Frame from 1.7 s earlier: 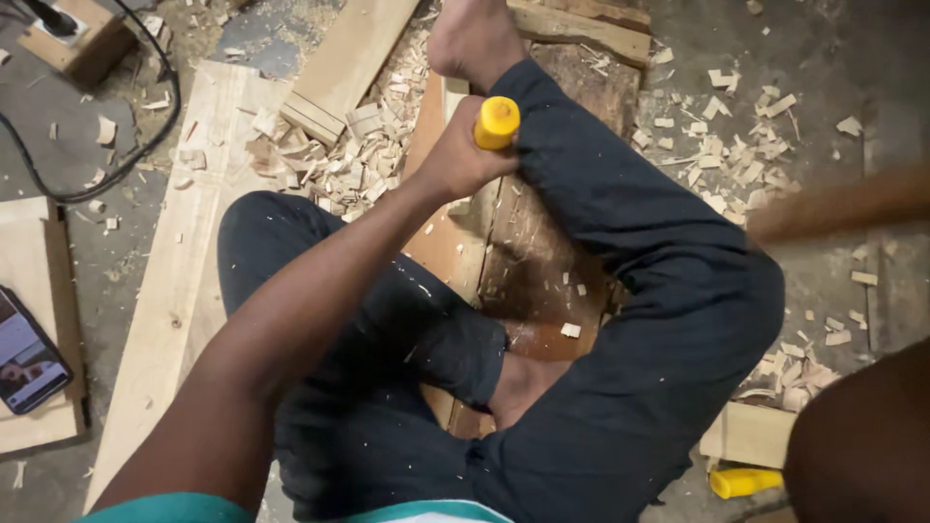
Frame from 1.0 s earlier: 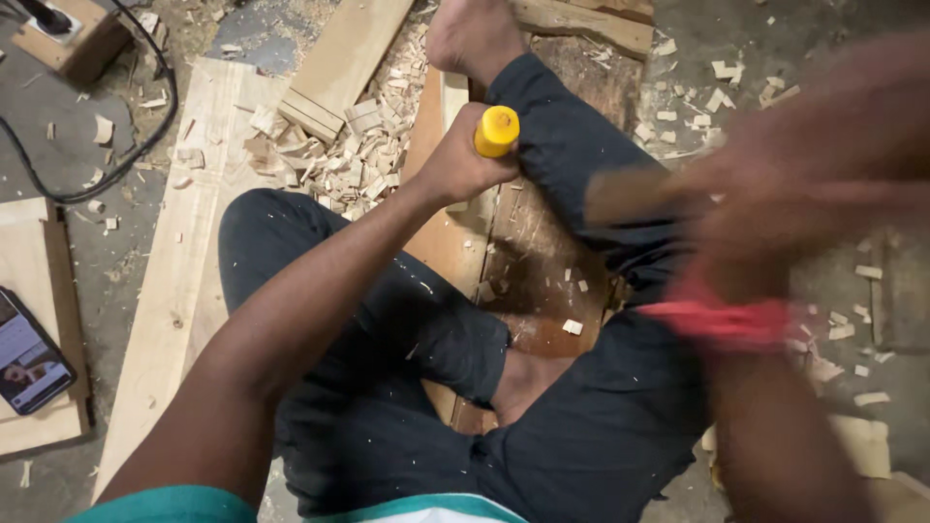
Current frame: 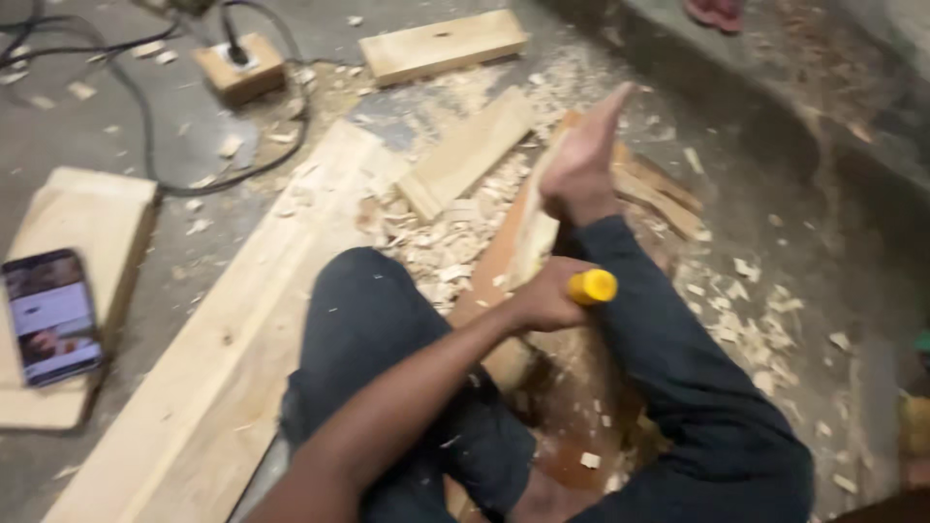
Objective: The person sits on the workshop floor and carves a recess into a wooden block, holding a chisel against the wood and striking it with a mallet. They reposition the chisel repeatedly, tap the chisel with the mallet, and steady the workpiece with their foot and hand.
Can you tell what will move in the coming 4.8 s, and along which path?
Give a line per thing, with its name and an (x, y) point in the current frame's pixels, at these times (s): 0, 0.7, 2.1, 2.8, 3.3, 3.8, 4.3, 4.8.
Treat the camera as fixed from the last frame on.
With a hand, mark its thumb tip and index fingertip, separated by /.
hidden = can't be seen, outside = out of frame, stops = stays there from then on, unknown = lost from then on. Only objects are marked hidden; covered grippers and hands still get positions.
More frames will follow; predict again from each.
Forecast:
yellow-handled chisel: (580, 291) (584, 287) (543, 254) (585, 273) (588, 270) (583, 273) (592, 287) (590, 295)
hammer with wooden handle: (901, 439) (859, 458) (667, 473) (677, 476) (679, 472) (680, 459) (663, 369) (649, 368)
left hand: (589, 314)/(601, 295) (593, 318)/(601, 298) (580, 267)/(565, 272) (594, 301)/(592, 278) (599, 301)/(602, 272) (595, 302)/(595, 267) (613, 320)/(630, 281) (615, 325)/(625, 297)
right hand: (553, 107)/(562, 110) (551, 101)/(561, 115) (676, 488)/(655, 519) (685, 489)/(658, 514) (686, 488)/(659, 513) (691, 475)/(660, 498) (665, 378)/(671, 411) (652, 376)/(665, 405)

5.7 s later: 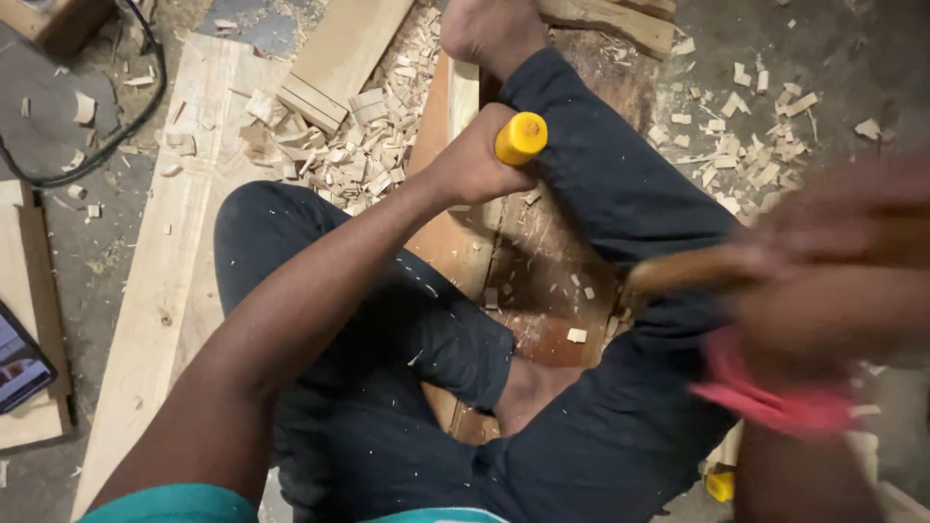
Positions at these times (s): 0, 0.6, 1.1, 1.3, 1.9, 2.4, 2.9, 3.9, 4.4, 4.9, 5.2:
yellow-handled chisel: (513, 145) (510, 154) (498, 155) (490, 165) (485, 158) (344, 192) (383, 143) (397, 145) (374, 136) (463, 143) (460, 131)
hammer with wooden handle: (814, 250) (813, 268) (915, 294) (556, 236) (549, 233) (534, 371) (515, 386) (515, 386) (515, 386) (537, 386) (542, 367)
narrow pale wooden block: (464, 96) (464, 96) (464, 96) (464, 96) (464, 96) (464, 96) (522, 42) (490, 74) (485, 96) (480, 89) (480, 89)
left hand: (531, 182)/(524, 170) (529, 188)/(523, 175) (512, 191)/(509, 178) (509, 182)/(510, 156) (505, 181)/(516, 158) (394, 172)/(383, 182) (406, 136)/(390, 131) (422, 143)/(402, 135) (414, 137)/(399, 133) (508, 163)/(485, 152) (502, 150)/(486, 137)
right hand: (757, 195)/(708, 218) (688, 230)/(667, 244) (844, 261)/(788, 247) (555, 251)/(575, 267) (538, 249)/(555, 260) (511, 363)/(520, 334) (473, 178)/(534, 125) (461, 171)/(494, 151) (448, 196)/(486, 172) (514, 304)/(518, 294) (522, 305)/(532, 272)

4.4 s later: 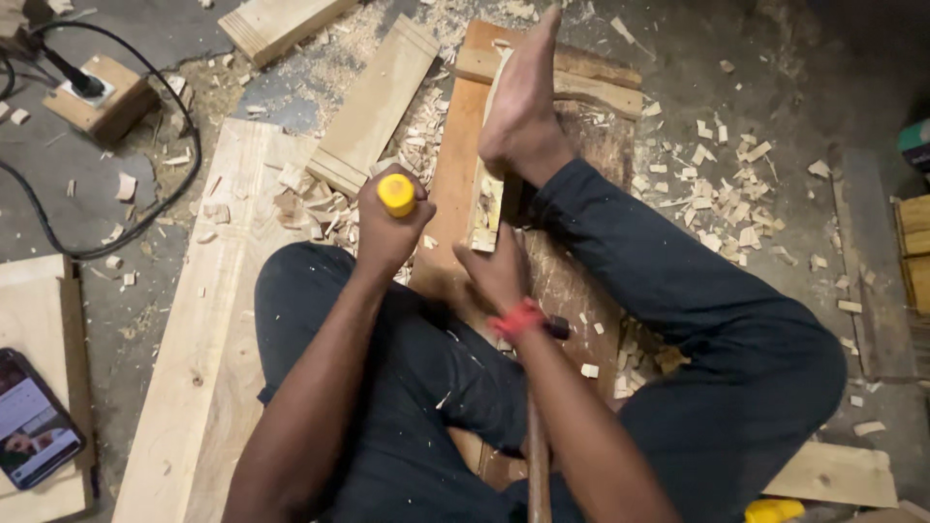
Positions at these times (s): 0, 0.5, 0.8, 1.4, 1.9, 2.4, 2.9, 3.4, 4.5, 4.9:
yellow-handled chisel: (398, 200) (478, 202) (474, 193) (476, 192) (493, 196) (488, 194) (481, 197) (455, 157) (488, 192) (503, 193)
hammer with wooden handle: (536, 429) (557, 425) (568, 399) (574, 217) (669, 205) (760, 162) (808, 165) (698, 291) (676, 336) (720, 217)
left hand: (432, 199)/(420, 197) (519, 217)/(498, 209) (511, 206)/(497, 197) (506, 200)/(500, 183) (521, 210)/(506, 199) (521, 213)/(504, 204) (508, 212)/(494, 206) (466, 170)/(465, 140) (529, 206)/(508, 203) (543, 215)/(528, 207)
right hand: (460, 250)/(492, 226) (524, 348)/(527, 339) (537, 346)/(543, 315) (536, 192)/(528, 133) (551, 208)/(553, 167) (521, 169)/(521, 141) (593, 213)/(594, 190) (623, 297)/(626, 293) (621, 331)/(622, 326) (622, 212)/(619, 193)

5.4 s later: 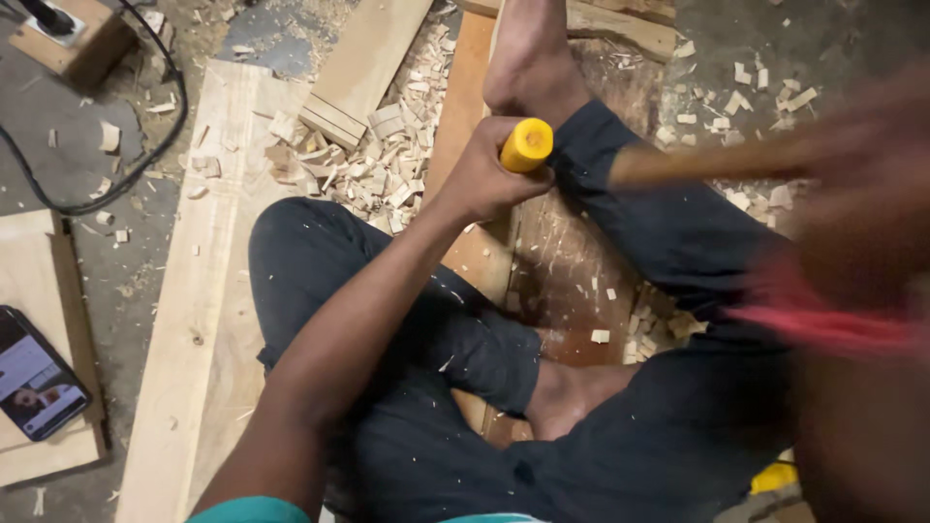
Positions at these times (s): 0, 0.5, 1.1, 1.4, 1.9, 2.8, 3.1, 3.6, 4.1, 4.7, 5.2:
yellow-handled chisel: (519, 153) (528, 153) (521, 160) (523, 156) (476, 140) (489, 154) (500, 161) (506, 155) (521, 156) (537, 161) (533, 161)
hammer with wooden handle: (814, 153) (868, 120) (614, 216) outside (911, 241) (822, 283) (812, 274) (784, 276) (885, 248) (905, 120) outside
left hand: (549, 181)/(540, 167) (552, 181)/(544, 167) (550, 176)/(544, 161) (546, 184)/(538, 169) (514, 151)/(496, 150) (527, 173)/(510, 163) (536, 181)/(520, 171) (540, 172)/(525, 165) (552, 179)/(536, 171) (560, 190)/(550, 176) (551, 189)/(542, 171)
right hand: (596, 188)/(605, 154) (547, 151)/(552, 122) (586, 204)/(591, 193) (497, 35)/(508, 27) (880, 134)/(857, 128) (730, 254)/(711, 257) (718, 254)/(700, 258) (701, 255)/(683, 259) (805, 171)/(794, 163) (509, 71)/(522, 71) (503, 60)/(519, 62)

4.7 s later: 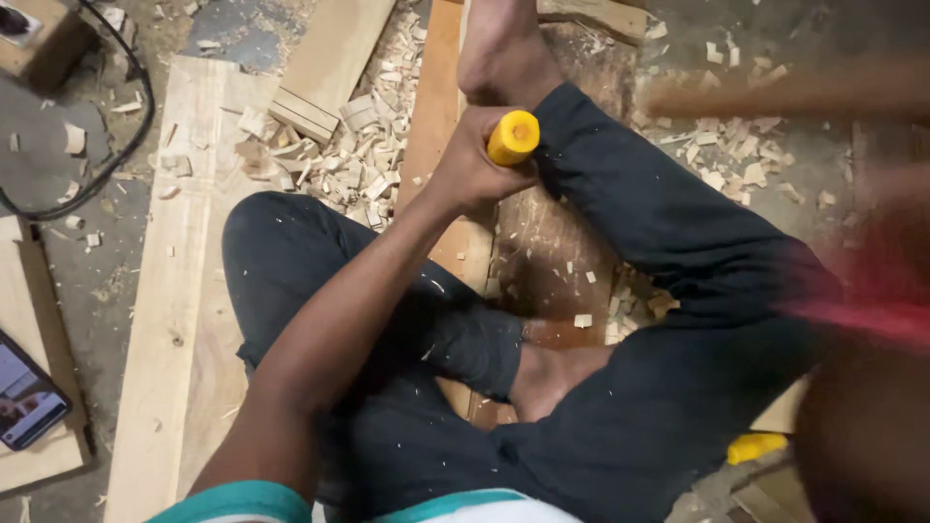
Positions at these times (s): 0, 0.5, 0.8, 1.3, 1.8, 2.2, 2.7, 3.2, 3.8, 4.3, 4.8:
yellow-handled chisel: (507, 145) (503, 145) (494, 142) (493, 144) (492, 141) (490, 150) (489, 150) (488, 147) (491, 142) (484, 134) (426, 127)
hammer with wooden handle: (857, 90) (883, 59) (640, 163) (636, 165) (606, 178) (602, 198) (587, 206) (572, 210) (578, 217) (604, 323) (546, 357)
left hand: (532, 173)/(520, 160) (523, 173)/(512, 156) (527, 166)/(518, 147) (522, 174)/(515, 158) (522, 178)/(514, 159) (520, 180)/(505, 167) (517, 177)/(503, 165) (516, 178)/(513, 160) (516, 173)/(521, 151) (506, 162)/(503, 145) (455, 119)/(447, 111)
right hand: (474, 55)/(488, 55) (469, 44)/(485, 45) (589, 152)/(600, 152) (599, 170)/(606, 164) (600, 189)/(611, 174) (582, 197)/(605, 202) (567, 208)/(584, 226) (569, 227)/(588, 225) (558, 231)/(574, 231) (568, 297)/(581, 313) (512, 324)/(516, 327)

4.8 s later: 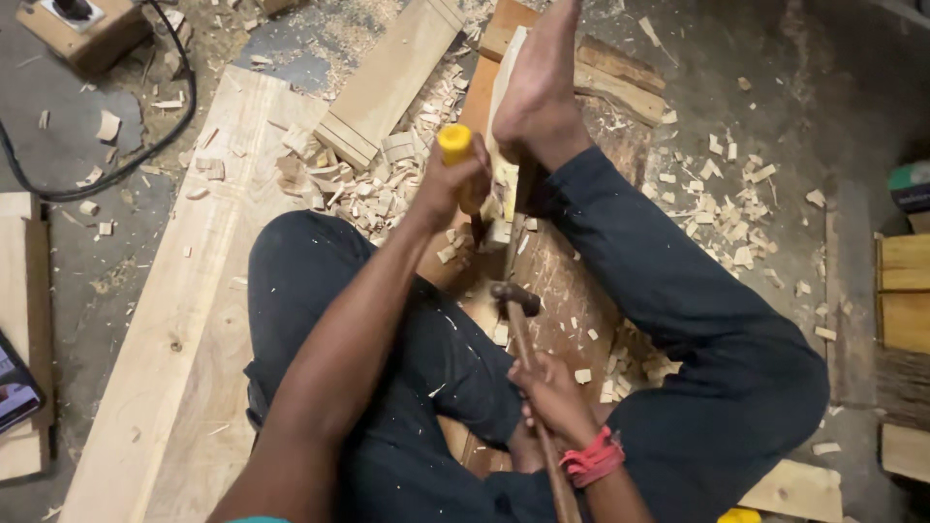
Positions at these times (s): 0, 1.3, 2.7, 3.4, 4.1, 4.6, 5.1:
yellow-handled chisel: (464, 174) (509, 180) (505, 207) (510, 211) (508, 204) (516, 209) (518, 213)
hammer with wooden handle: (541, 407) (604, 379) (597, 254) (596, 250) (654, 238) (661, 257) (635, 255)
left hand: (492, 172)/(485, 164) (554, 198)/(529, 198) (539, 220)/(540, 196) (534, 230)/(532, 208) (538, 223)/(523, 212) (549, 234)/(531, 217) (551, 241)/(536, 224)
right hand: (511, 370)/(513, 373) (580, 341)/(590, 298) (553, 251)/(558, 165) (554, 254)/(569, 172) (602, 232)/(637, 163) (627, 230)/(669, 171) (606, 246)/(631, 180)

